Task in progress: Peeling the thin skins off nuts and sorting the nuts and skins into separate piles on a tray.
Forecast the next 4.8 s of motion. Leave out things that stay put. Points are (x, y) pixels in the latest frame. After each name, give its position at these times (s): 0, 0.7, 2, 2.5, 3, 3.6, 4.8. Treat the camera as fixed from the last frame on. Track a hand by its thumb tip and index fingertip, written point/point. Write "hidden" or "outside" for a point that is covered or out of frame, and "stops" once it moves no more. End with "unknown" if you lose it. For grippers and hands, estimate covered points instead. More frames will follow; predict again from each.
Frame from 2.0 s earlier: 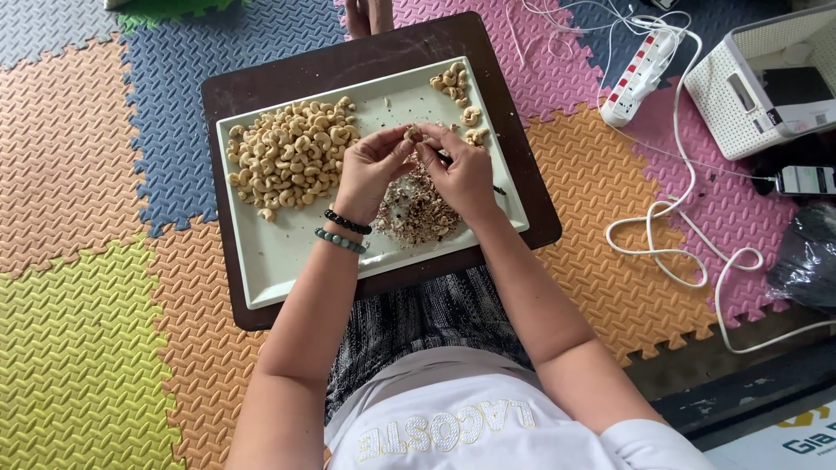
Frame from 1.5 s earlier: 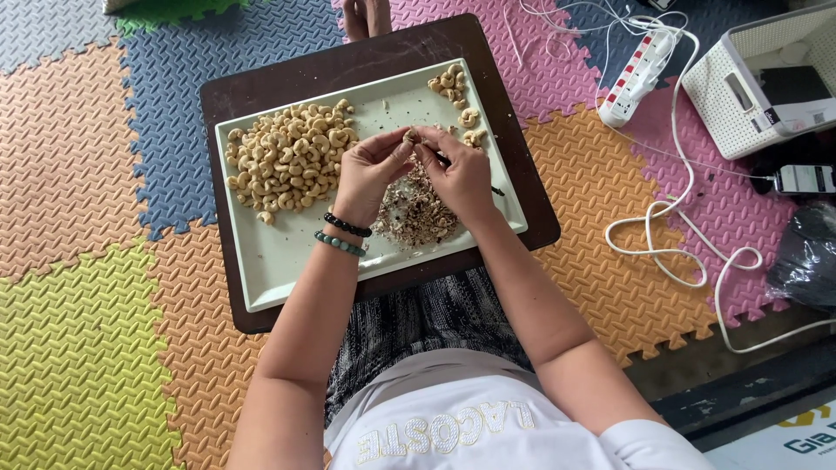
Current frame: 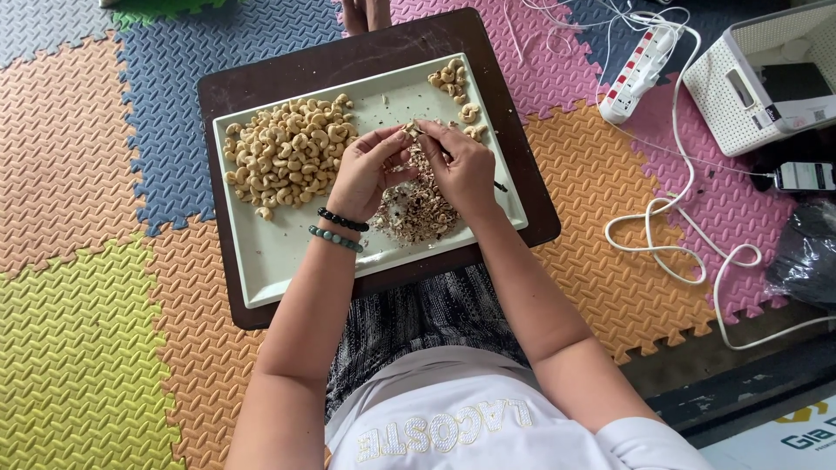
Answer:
right hand: (420, 137)/(417, 124) (417, 147)/(411, 139) (408, 151)/(406, 134) (418, 149)/(411, 134) stops

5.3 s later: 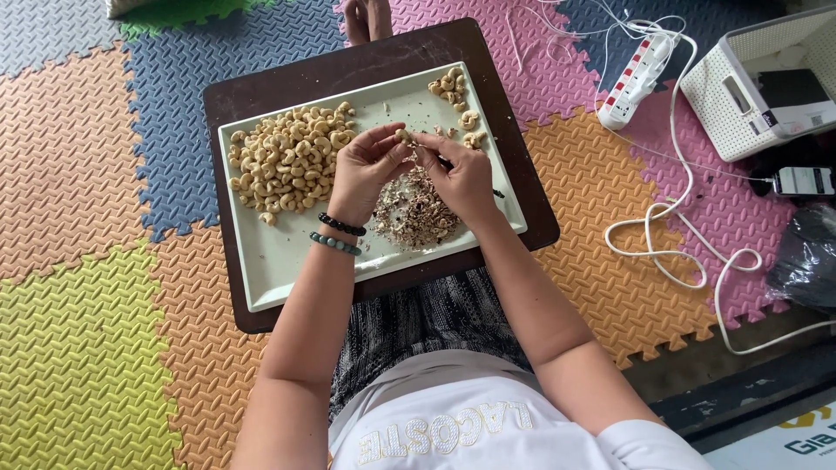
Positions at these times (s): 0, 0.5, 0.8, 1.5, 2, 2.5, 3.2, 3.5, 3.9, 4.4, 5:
small black-handled peeling knife: (449, 164) (451, 163) (451, 163) (451, 168) (454, 166) (454, 167) (452, 166) (454, 166) (454, 164) (463, 161) (472, 161)
left hand: (405, 144)/(400, 125) (404, 142)/(401, 124) (406, 146)/(404, 131) (397, 136)/(400, 129) (398, 134)/(399, 135) (406, 145)/(402, 133) (408, 146)/(401, 127) (409, 146)/(401, 131) (409, 146)/(406, 131) (403, 138)/(406, 142) (396, 127)/(402, 140)
right hand: (420, 148)/(414, 138) (424, 143)/(417, 134) (421, 145)/(413, 133) (415, 151)/(409, 140) (418, 153)/(413, 144) (425, 145)/(416, 142) (419, 151)/(413, 142) (424, 147)/(414, 139) (420, 146)/(416, 127) (423, 148)/(414, 133) (437, 129)/(433, 111)

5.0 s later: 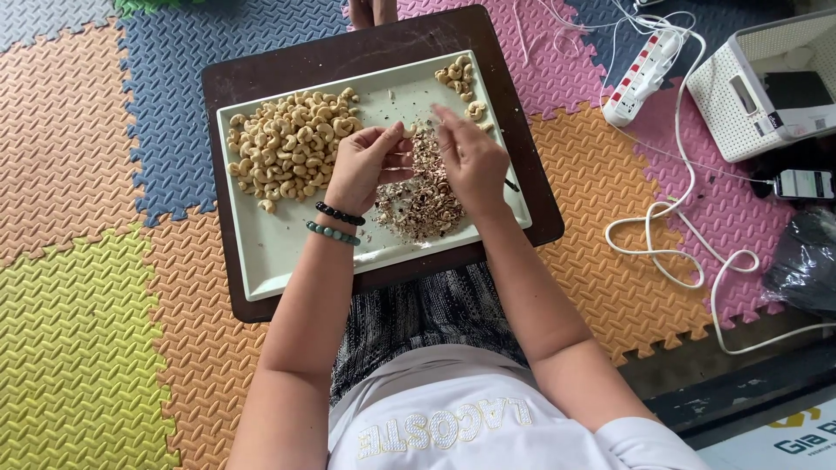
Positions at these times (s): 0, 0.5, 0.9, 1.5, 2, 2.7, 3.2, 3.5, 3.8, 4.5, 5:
small black-handled peeling knife: (474, 158) (479, 144) (449, 160) (453, 162) (511, 130) (467, 136) (452, 157) (453, 158) (456, 157) (457, 153) (451, 160)
cashew nut: hidden hidden hidden hidden (475, 131) (433, 136) (408, 127) (403, 128) stops
left hand: (399, 123)/(404, 136) (385, 111)/(391, 124) (390, 124)/(394, 124) (393, 125)/(401, 132) (346, 105)/(342, 107) (421, 143)/(425, 122) (398, 125)/(398, 114) (393, 123)/(397, 118) (391, 123)/(396, 119) (394, 124)/(400, 125) (391, 122)/(395, 127)
right hand: (440, 126)/(436, 107) (445, 124)/(444, 100) (419, 148)/(412, 131) (419, 143)/(412, 131) (482, 109)/(485, 76) (435, 130)/(448, 86) (422, 139)/(418, 128) (417, 141)/(411, 130) (418, 140)/(411, 133) (416, 142)/(409, 137) (413, 146)/(408, 132)

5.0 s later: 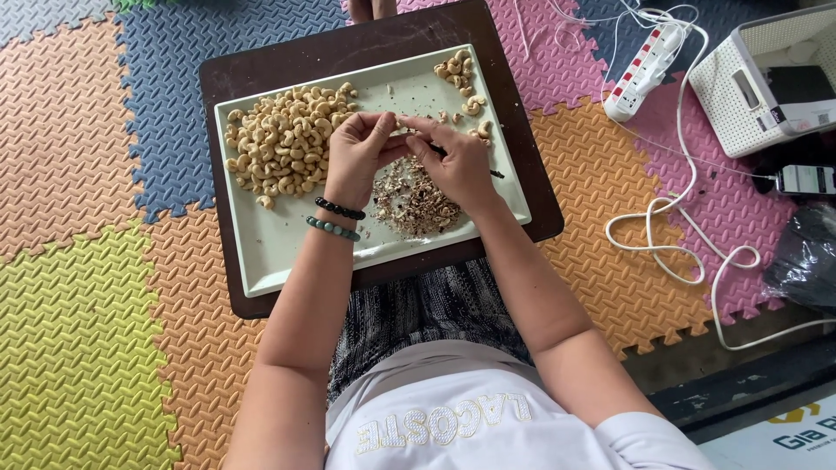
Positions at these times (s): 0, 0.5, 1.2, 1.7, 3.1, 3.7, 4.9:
left hand: (386, 114)/(390, 119) (401, 124)/(400, 109) (402, 129)/(398, 118) (405, 129)/(398, 114) (397, 124)/(402, 112) (397, 125)/(399, 115) (392, 119)/(402, 108)
right hand: (408, 139)/(403, 124) (419, 126)/(415, 113) (414, 131)/(408, 118) (415, 133)/(411, 118) (418, 132)/(417, 114) (423, 126)/(414, 117) (423, 125)/(415, 115)

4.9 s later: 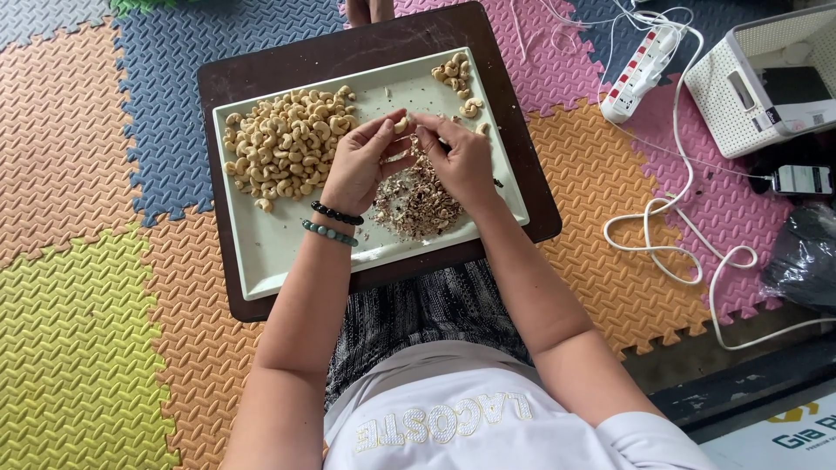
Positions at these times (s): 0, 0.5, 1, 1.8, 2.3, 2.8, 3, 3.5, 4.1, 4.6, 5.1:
small black-handled peeling knife: (449, 149) (483, 132) (520, 147) (456, 134) (454, 149) stops
cashew nut: (401, 124) (377, 112) hidden hidden hidden hidden hidden hidden hidden hidden hidden
cashew nut: hidden hidden (490, 130) (424, 137) (406, 121) (410, 123) (411, 124) (414, 123) (409, 124) (405, 124) (403, 127)
left hand: (390, 122)/(401, 111) (370, 114)/(383, 113) (331, 100)/(318, 82) (421, 146)/(424, 125) (404, 123)/(403, 108) (410, 130)/(402, 125) (415, 133)/(404, 126) (411, 130)/(405, 125) (400, 124)/(407, 119) (394, 122)/(404, 124) (396, 125)/(403, 129)
right hand: (421, 127)/(414, 117) (452, 112)/(458, 79) (498, 136)/(494, 97) (427, 133)/(444, 81) (424, 131)/(418, 119) (422, 131)/(417, 117) (424, 126)/(419, 116) (429, 122)/(422, 116) (426, 127)/(419, 118) (420, 135)/(414, 122) (420, 134)/(411, 128)

